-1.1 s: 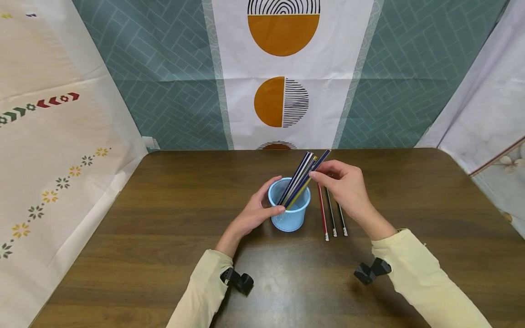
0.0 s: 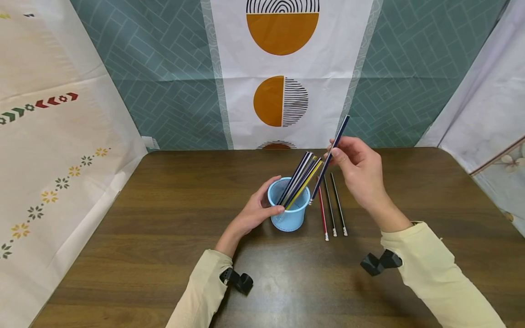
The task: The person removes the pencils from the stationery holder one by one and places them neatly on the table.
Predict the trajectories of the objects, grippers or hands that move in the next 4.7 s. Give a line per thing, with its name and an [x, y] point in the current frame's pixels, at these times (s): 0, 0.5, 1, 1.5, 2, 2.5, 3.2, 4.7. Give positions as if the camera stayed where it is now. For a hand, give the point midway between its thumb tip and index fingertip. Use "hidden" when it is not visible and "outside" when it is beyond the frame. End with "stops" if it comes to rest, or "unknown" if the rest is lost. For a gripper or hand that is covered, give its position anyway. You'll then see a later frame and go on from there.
dark blue striped pencil: [329, 160] [331, 162] [335, 172] [338, 178] [341, 185] [344, 192] [347, 201] [346, 204]
right hand: [329, 148] [329, 149] [332, 155] [336, 157] [337, 164] [340, 171] [342, 183] [341, 187]

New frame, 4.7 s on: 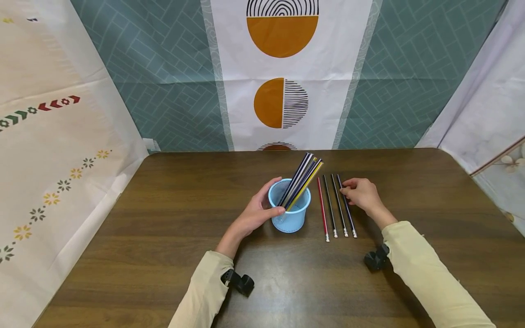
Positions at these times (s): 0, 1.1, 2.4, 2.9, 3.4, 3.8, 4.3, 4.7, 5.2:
yellow pencil: [304, 188] [304, 188] [304, 188] [305, 188] [306, 187] [309, 186] [313, 180] [319, 174] [329, 167]
right hand: [341, 188] [334, 183] [306, 183] [307, 184] [308, 182] [309, 180] [314, 172] [320, 164] [330, 158]

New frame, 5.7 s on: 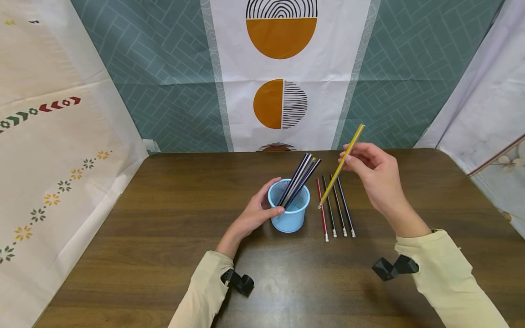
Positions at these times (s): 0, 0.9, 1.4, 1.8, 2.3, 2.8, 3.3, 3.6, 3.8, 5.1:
yellow pencil: [340, 167] [359, 177] [360, 188] [359, 194] [358, 201] [355, 204] stops
right hand: [342, 154] [354, 160] [356, 169] [353, 174] [352, 182] [350, 187] [349, 188] [348, 189] [348, 189] [346, 180]

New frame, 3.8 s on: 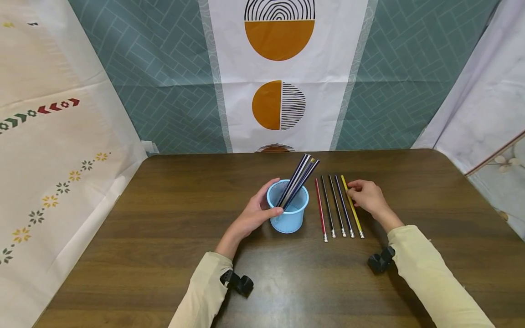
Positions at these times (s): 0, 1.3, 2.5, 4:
right hand: [347, 189] [345, 180] [307, 180] [312, 178]

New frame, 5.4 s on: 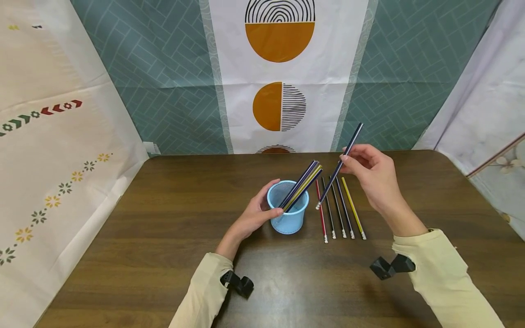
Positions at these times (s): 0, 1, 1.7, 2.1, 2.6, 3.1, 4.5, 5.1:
dark blue striped pencil: [340, 166] [360, 180] [369, 187] [370, 193] [369, 201] [365, 207] [361, 214] [361, 214]
right hand: [341, 156] [354, 164] [361, 169] [364, 175] [360, 183] [358, 191] stops

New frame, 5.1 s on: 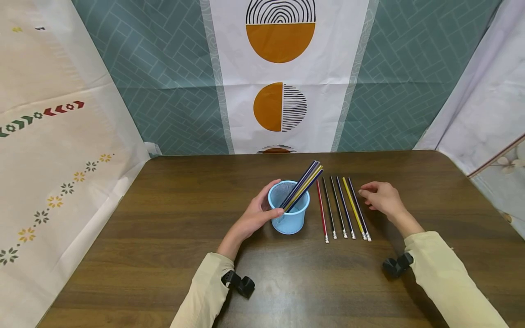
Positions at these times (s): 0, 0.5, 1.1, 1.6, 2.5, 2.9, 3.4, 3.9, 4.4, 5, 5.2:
dark blue striped pencil: [304, 191] [304, 191] [304, 191] [304, 191] [304, 193] [304, 193] [306, 190] [312, 181] [320, 170] [334, 168] [338, 171]
right hand: [358, 191] [349, 187] [324, 187] [311, 188] [305, 187] [307, 187] [310, 184] [313, 174] [322, 160] [331, 152] [334, 153]

